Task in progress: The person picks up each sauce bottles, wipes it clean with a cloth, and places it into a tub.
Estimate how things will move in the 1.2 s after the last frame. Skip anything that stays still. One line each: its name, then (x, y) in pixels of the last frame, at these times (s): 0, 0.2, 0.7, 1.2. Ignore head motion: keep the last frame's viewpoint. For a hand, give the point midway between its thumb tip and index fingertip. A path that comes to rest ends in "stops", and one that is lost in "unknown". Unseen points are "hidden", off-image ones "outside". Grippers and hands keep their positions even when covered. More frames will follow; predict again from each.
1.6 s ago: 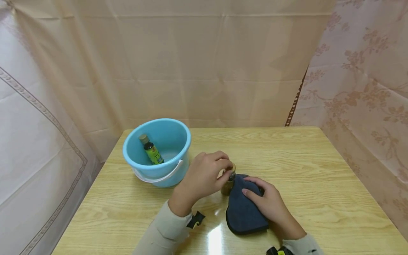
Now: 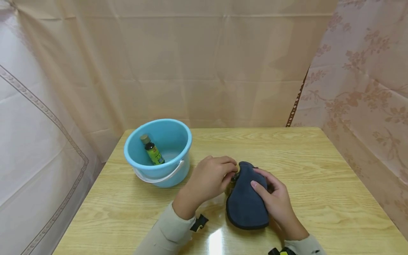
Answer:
right hand: (254, 175) (252, 177) (248, 179) (244, 183)

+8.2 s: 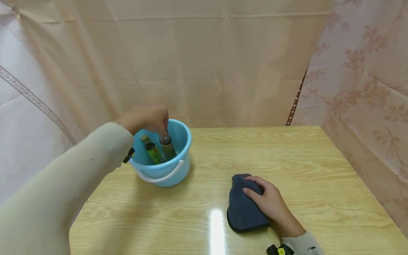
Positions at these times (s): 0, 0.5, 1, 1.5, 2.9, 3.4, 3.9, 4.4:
dark blue folded cloth: (246, 205) (246, 205) (246, 205) (246, 205) (248, 204) (249, 201) (281, 193) (283, 195)
left hand: (165, 134) (168, 141) (167, 141) (166, 142) (170, 138) (161, 126) (160, 128) (163, 134)
right hand: (244, 183) (243, 183) (244, 183) (243, 183) (245, 182) (250, 178) (280, 169) (283, 173)

